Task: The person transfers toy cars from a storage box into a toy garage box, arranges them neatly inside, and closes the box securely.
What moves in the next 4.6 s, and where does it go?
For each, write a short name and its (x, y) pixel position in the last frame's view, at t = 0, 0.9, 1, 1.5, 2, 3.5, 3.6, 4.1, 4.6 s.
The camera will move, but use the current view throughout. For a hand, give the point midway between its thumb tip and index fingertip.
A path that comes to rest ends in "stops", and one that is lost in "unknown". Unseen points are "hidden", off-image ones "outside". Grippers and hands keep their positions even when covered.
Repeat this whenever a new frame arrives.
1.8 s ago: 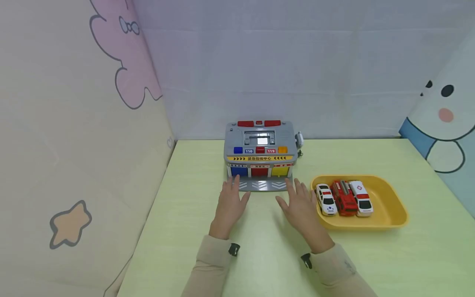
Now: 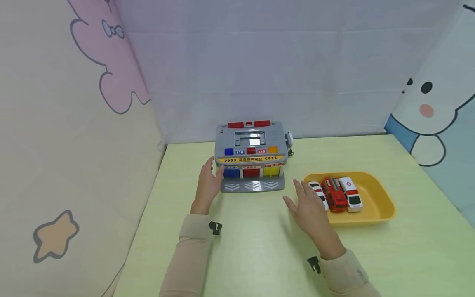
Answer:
left hand: (216, 161) (217, 157) (217, 156) (218, 153) stops

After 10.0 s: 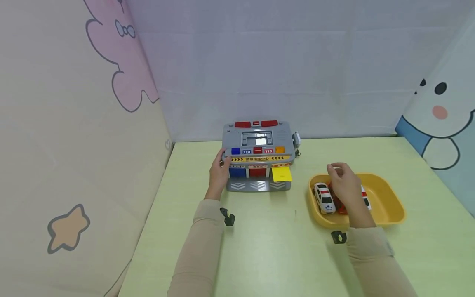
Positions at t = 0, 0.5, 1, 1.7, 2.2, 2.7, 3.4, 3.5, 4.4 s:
right hand: (330, 165) (339, 169) (350, 173) (362, 183) (364, 188) (363, 189) (358, 190) stops

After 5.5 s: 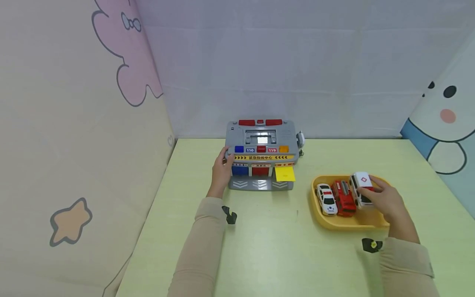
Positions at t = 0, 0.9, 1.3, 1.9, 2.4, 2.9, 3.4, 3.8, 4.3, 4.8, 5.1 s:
white toy ambulance: (362, 189) (354, 187) (345, 188) (332, 190) (321, 193) (311, 196) (302, 200) (295, 202) (289, 202) (287, 199) (287, 195)
right hand: (363, 180) (354, 178) (345, 178) (331, 180) (319, 184) (308, 187) (300, 192) (292, 194) (287, 194) (286, 190) (286, 188)

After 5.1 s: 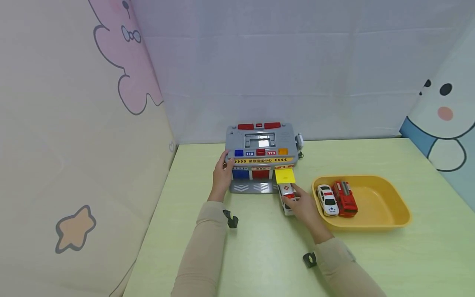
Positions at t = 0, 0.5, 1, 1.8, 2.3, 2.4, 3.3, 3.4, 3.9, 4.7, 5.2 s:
white toy ambulance: (288, 197) (287, 193) (287, 192) (287, 191) (286, 189) (286, 189) (284, 187) (284, 187) (283, 186) stops
right hand: (287, 189) (286, 187) (285, 187) (285, 185) (287, 190) (287, 191) (290, 190) (290, 190) (288, 193) (289, 186) (291, 178)

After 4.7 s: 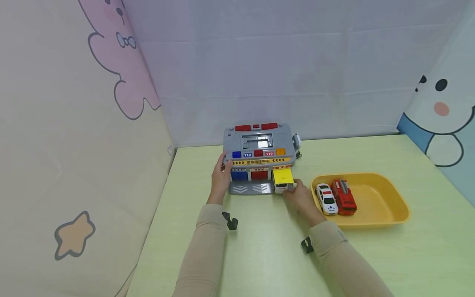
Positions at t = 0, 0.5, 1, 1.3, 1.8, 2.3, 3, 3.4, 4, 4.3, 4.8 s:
right hand: (288, 187) (290, 178) (289, 174) (288, 171) (287, 170) (289, 172) (290, 169) (291, 166) (290, 163) (287, 163) (285, 162)

